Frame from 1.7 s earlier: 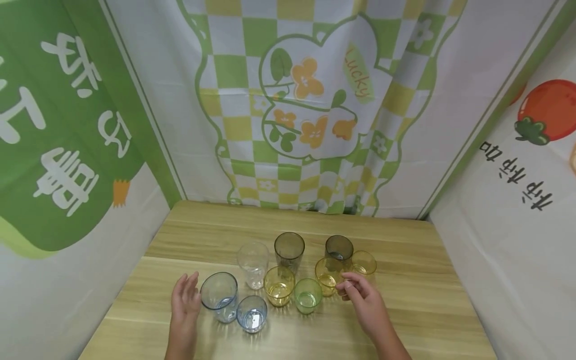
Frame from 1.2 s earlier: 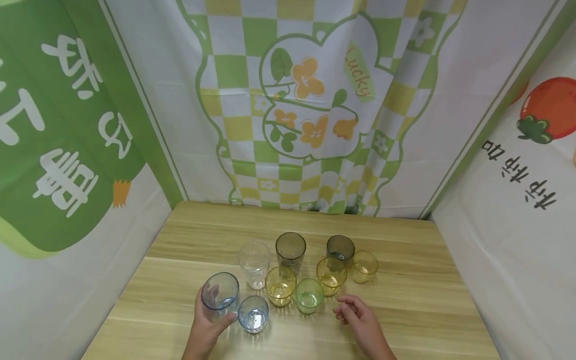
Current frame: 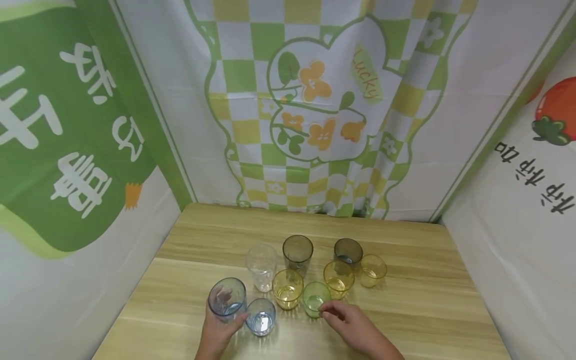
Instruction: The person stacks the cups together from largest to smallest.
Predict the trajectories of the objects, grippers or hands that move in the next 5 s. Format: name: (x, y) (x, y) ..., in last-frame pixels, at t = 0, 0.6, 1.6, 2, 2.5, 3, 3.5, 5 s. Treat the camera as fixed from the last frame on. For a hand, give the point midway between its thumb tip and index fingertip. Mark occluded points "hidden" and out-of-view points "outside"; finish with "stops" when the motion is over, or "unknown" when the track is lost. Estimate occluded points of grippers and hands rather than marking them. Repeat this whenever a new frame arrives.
tall smoky gray cup: (298, 254) (298, 254) (292, 252) (292, 252) (293, 252) (294, 254) (296, 255) (280, 274)
small blue cup: (260, 317) (260, 317) (260, 317) (260, 317) (260, 317) (267, 319) (268, 321) (270, 324)
right hand: (311, 308) (292, 266) (278, 247) (278, 246) (278, 247) (280, 250) (282, 254) (262, 263)

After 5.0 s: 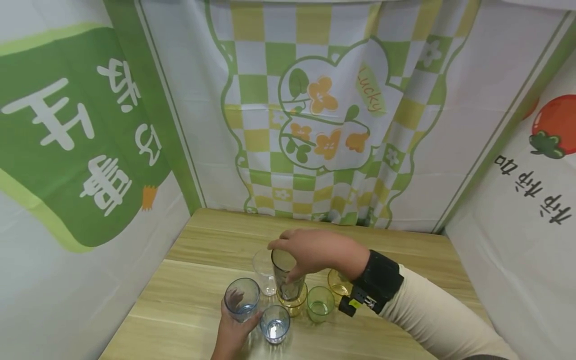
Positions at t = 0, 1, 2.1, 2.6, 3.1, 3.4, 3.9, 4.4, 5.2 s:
tall smoky gray cup: (287, 273) (251, 273) (238, 289) stops
right hand: (271, 262) (235, 266) (224, 277) (249, 278) (276, 296) (286, 304) (292, 307) (293, 289) (257, 240)

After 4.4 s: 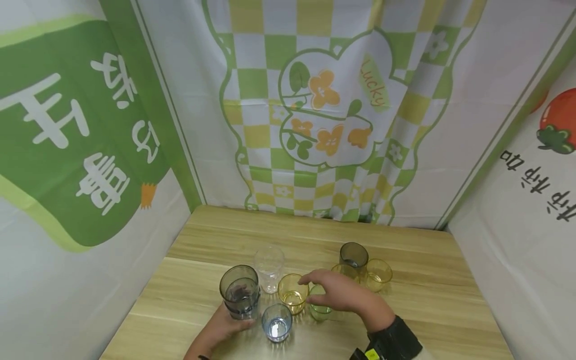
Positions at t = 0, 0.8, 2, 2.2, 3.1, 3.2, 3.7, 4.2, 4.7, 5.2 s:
tall clear cup: (269, 268) (269, 268) (271, 277) (278, 278) (308, 282) (310, 282) (312, 283) (301, 276) (284, 266) (259, 265)
right hand: (294, 288) (257, 239) (255, 270) (263, 273) (295, 280) (297, 280) (299, 275) (287, 265) (271, 252) (244, 249)

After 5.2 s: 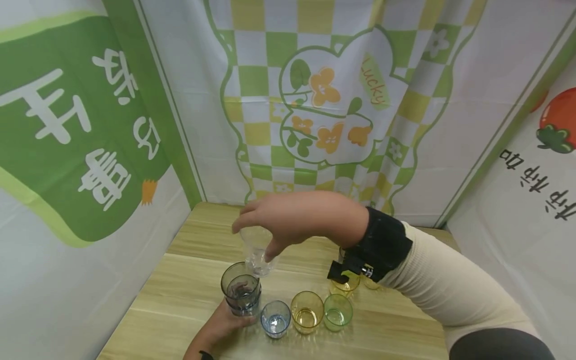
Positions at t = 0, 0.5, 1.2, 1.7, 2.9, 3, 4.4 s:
tall smoky gray cup: (241, 284) (241, 292) stops
tall clear cup: (257, 250) (238, 261) (238, 272) stops
yellow cup: (307, 311) (307, 311) (307, 311) (307, 311) (307, 311) (307, 311) (304, 297)
small green cup: (337, 312) (337, 312) (337, 312) (337, 312) (337, 312) (337, 312) (329, 282)
right hand: (244, 245) (223, 255) (236, 262) (274, 273) (371, 345) (368, 347) (305, 306)

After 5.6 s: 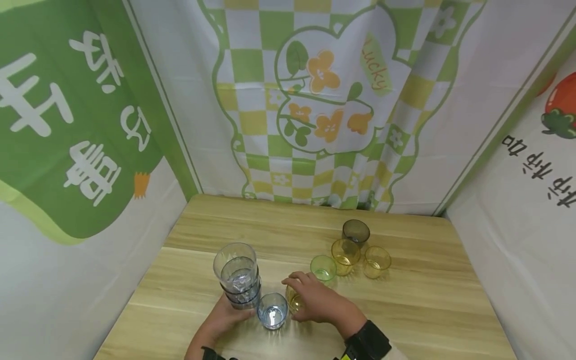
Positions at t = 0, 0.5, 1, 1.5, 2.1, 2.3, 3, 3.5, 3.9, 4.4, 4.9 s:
yellow cup: (298, 299) (304, 303) (324, 316) (332, 318) (339, 320) (340, 318) (338, 292) (335, 276) (328, 263) (312, 261) (286, 247)
right hand: (280, 297) (286, 300) (308, 311) (321, 316) (327, 319) (329, 317) (325, 297) (321, 283) (312, 271) (297, 260) (269, 245)

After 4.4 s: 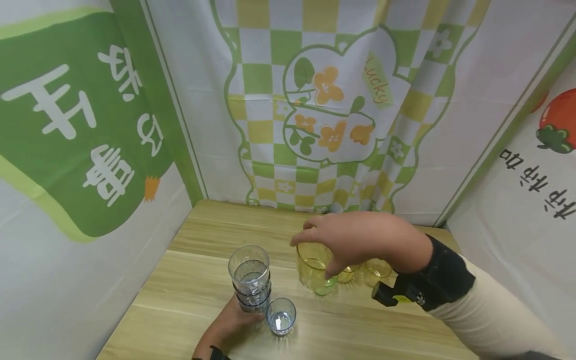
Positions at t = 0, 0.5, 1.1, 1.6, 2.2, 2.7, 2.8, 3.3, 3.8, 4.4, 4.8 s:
yellow cup: (315, 263) (290, 248) (256, 244) (248, 252) (245, 260) stops
right hand: (300, 260) (275, 245) (243, 242) (236, 253) (238, 257) (261, 269) (266, 274) (307, 294) (341, 327) (350, 324) (349, 296)

